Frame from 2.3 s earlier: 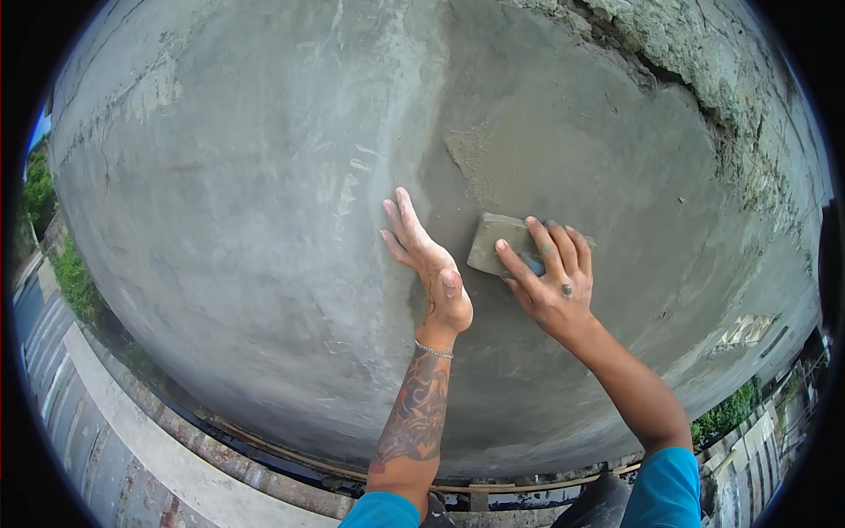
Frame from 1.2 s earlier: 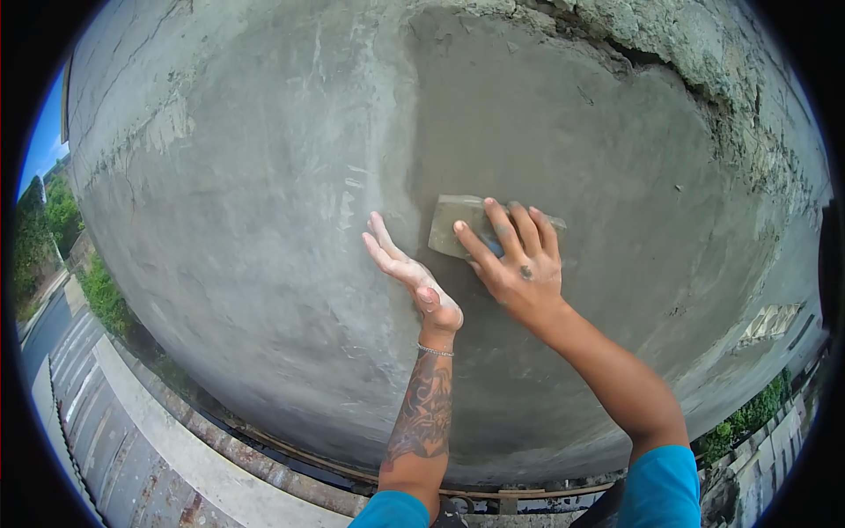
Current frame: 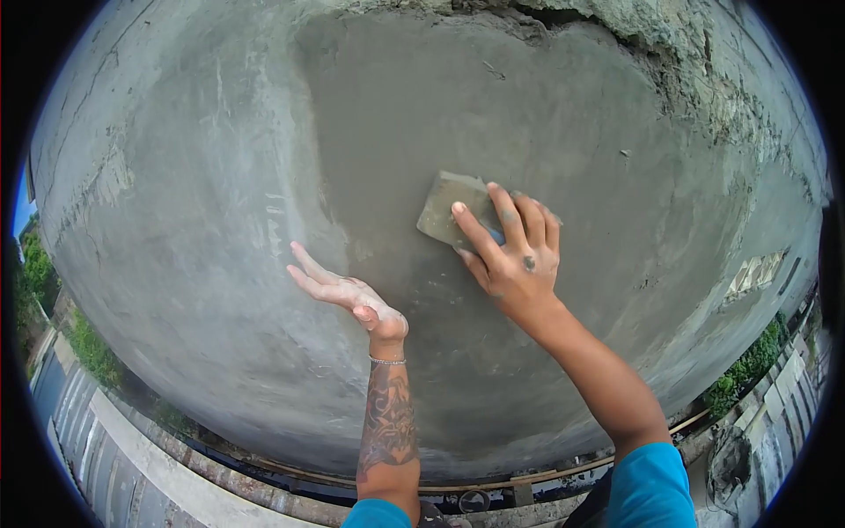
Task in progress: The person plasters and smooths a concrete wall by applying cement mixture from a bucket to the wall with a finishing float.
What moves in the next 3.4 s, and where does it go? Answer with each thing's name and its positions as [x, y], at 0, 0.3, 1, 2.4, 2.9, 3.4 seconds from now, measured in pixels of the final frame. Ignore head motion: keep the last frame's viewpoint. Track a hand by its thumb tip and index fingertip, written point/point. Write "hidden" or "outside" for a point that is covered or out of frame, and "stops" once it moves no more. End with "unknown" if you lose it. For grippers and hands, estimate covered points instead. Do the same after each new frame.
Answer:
cement-covered rectangular finishing float: [483, 222] [647, 139] [551, 185] [671, 391] hidden hidden
left hand: [354, 307]/[288, 263] [364, 300]/[296, 253] [360, 294]/[293, 257] [677, 328]/[668, 256] [731, 495]/[720, 497] unknown
right hand: [466, 249]/[459, 210] [620, 140]/[656, 113] [529, 213]/[540, 169] [682, 376]/[673, 380] unknown

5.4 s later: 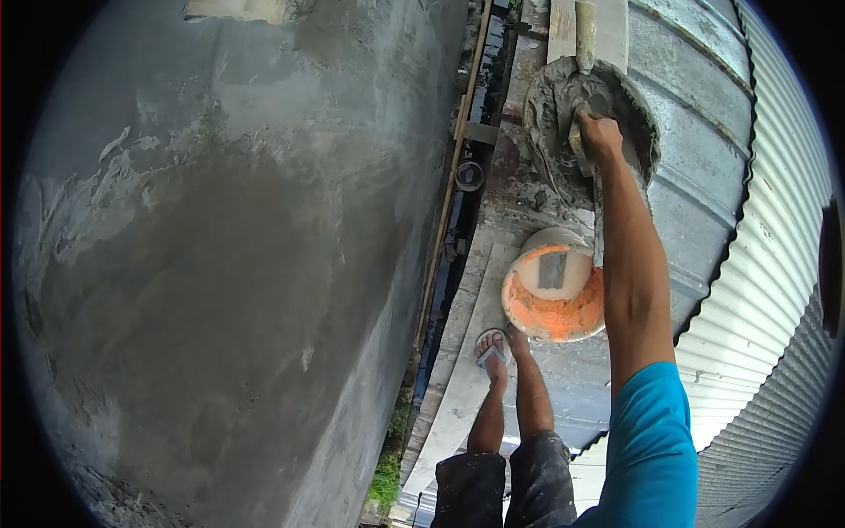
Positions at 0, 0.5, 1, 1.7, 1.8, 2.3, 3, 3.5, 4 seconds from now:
cement-covered rectangular finishing float: hidden [576, 169] [161, 468] [155, 461] [157, 471] [200, 502] [99, 398] [187, 479] [214, 487]

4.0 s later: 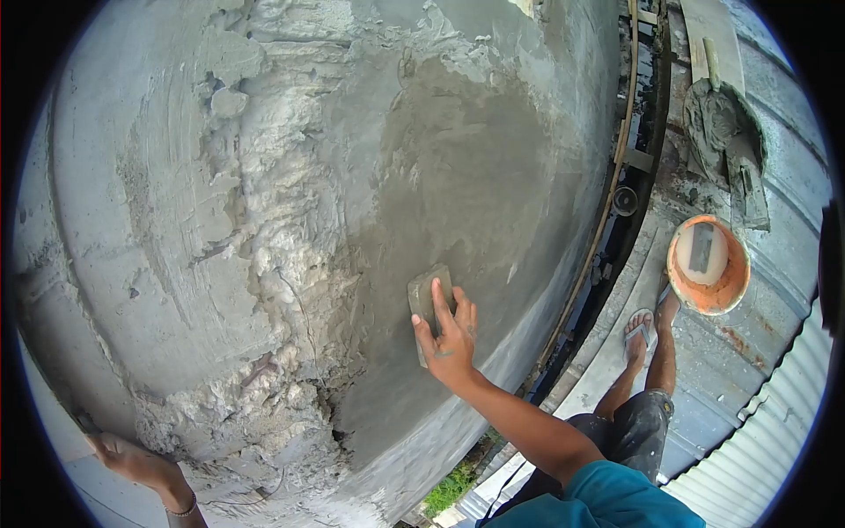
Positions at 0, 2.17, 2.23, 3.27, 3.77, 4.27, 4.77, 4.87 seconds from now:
cement-covered rectangular finishing float: [433, 312] hidden [737, 156] [402, 320] [384, 300] [391, 259] [396, 281] [407, 312]

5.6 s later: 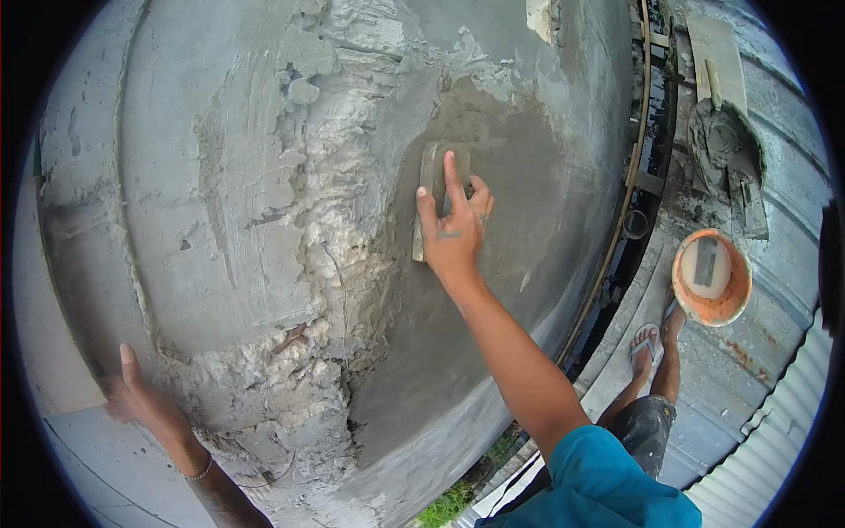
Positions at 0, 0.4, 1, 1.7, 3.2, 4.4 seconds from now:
cement-covered rectangular finishing float: [441, 198] [424, 293] [434, 171] [430, 313] [438, 262] [431, 292]
left hand: [121, 345]/[105, 348] [119, 346]/[105, 352] [124, 347]/[106, 358] [122, 349]/[109, 360] [119, 362]/[130, 396] [112, 390]/[97, 364]
right hand: [420, 198]/[447, 158] [404, 299]/[413, 261] [412, 186]/[429, 140] [417, 306]/[427, 268] [418, 271]/[439, 232] [413, 287]/[427, 249]

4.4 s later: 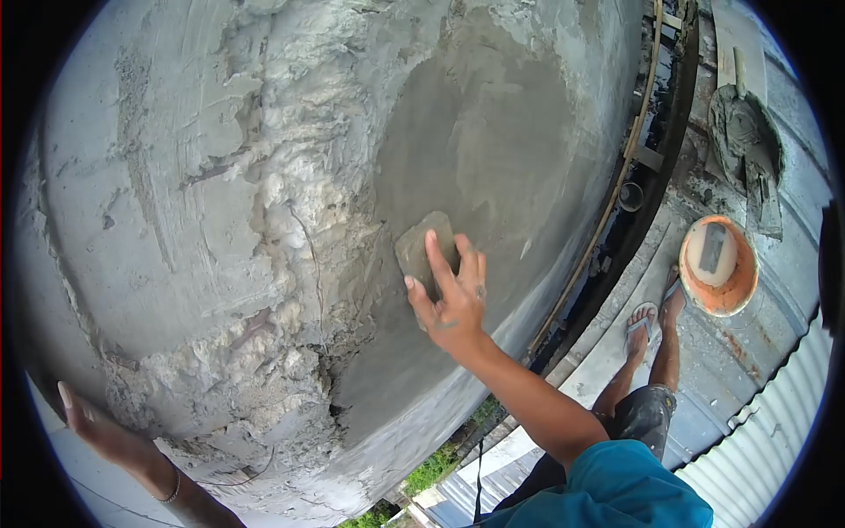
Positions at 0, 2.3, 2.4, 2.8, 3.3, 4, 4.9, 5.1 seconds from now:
cement-covered rectangular finishing float: [429, 264] hidden [744, 143] [564, 172] [506, 122] [491, 93] [457, 190] [501, 115]

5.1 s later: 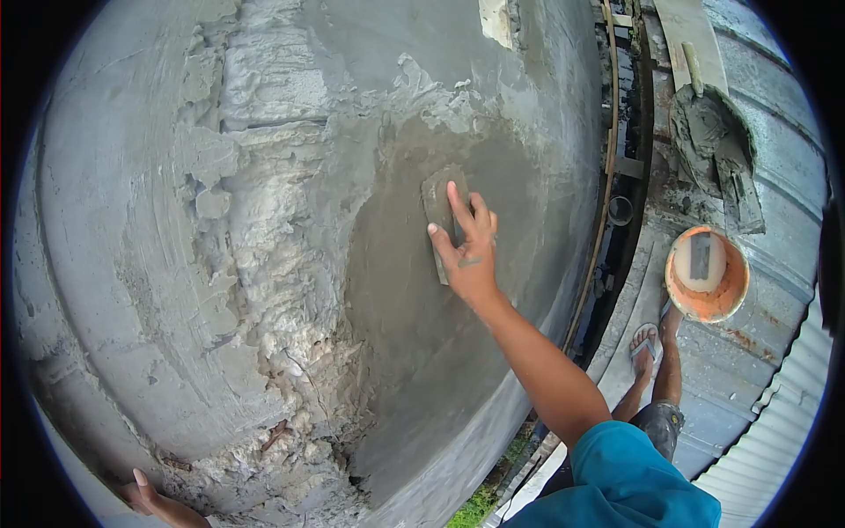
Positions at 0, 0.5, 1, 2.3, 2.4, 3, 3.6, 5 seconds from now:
cement-covered rectangular finishing float: [449, 222] [447, 192] [417, 224] [449, 219] [424, 333] [412, 305] [416, 237] [790, 424]
right hand: [430, 250]/[446, 205] [421, 217]/[440, 170] [394, 259]/[404, 212] [427, 233]/[451, 199] [407, 342]/[421, 306] [397, 297]/[417, 257] [391, 251]/[410, 209] unknown

